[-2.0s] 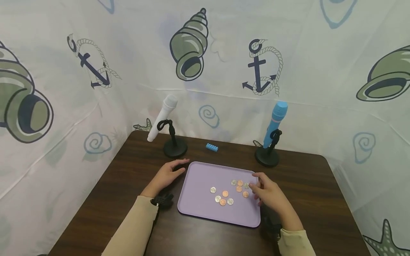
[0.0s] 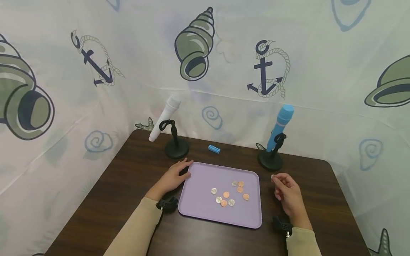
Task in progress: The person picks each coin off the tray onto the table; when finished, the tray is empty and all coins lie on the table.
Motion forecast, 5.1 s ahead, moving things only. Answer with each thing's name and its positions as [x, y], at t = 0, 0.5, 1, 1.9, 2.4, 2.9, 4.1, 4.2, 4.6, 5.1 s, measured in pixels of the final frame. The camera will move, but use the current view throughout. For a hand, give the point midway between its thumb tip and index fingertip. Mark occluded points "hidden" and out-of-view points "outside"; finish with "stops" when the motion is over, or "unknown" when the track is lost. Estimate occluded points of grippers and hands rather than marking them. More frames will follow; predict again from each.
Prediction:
copper coin: [246, 196] [246, 196] [246, 196] [246, 196] [246, 196] [246, 196] [287, 180] [291, 180] [287, 184] [281, 186]
right hand: [268, 178] [270, 182] [268, 183] [269, 179] [251, 184] [241, 197] [280, 183] [285, 182] [284, 182] [277, 184]

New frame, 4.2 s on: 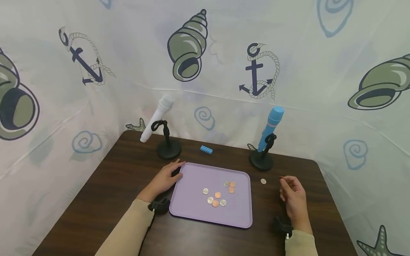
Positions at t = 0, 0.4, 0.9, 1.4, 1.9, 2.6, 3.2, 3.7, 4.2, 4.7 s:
copper coin: [282, 177] [278, 181] [272, 183] [271, 183] stops
right hand: [276, 178] [275, 179] [268, 182] [266, 183] [264, 183] [263, 181] [231, 183] stops

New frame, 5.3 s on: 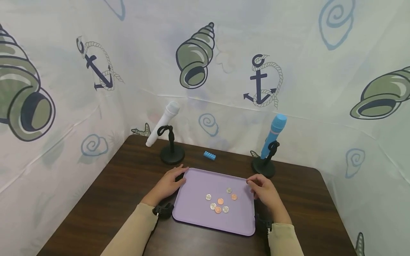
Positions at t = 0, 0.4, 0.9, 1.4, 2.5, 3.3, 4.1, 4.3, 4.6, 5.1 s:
copper coin: [248, 181] [276, 180] [286, 189] [282, 190] [276, 189] stops
right hand: [242, 181] [270, 178] [282, 186] [277, 188] [272, 191] [274, 190] [230, 191] [227, 193] [227, 198] [226, 198]

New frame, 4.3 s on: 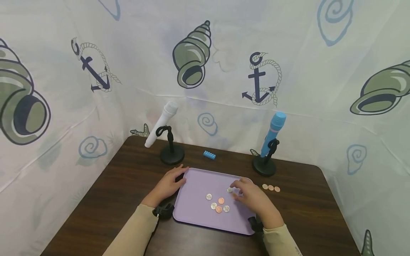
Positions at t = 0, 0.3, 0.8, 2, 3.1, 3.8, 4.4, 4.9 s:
copper coin: [235, 195] [235, 194] hidden [263, 179] [284, 190] stops
right hand: [227, 193] [227, 197] [226, 198] [259, 179] [279, 190] [278, 190] [284, 187] [275, 183]

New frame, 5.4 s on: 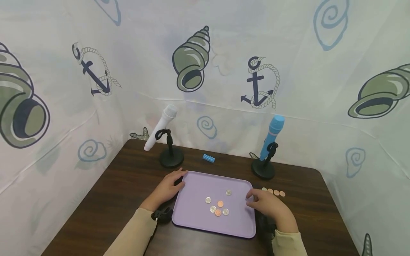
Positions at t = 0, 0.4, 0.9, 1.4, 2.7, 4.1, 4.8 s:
silver coin: [229, 192] [229, 192] [229, 192] hidden [241, 186] [290, 194] [288, 195]
right hand: [241, 201] [224, 192] [222, 194] [225, 196] [236, 187] [285, 192] [287, 190]

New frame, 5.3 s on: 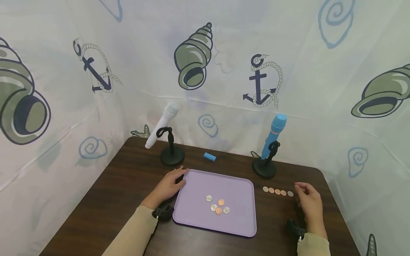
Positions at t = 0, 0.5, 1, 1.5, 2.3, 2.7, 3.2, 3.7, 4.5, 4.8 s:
silver coin: [226, 210] [226, 210] [226, 210] hidden hidden [245, 194] [268, 196] stops
right hand: [288, 184] [230, 195] [218, 211] [219, 211] [224, 207] [241, 195] [263, 195] stops

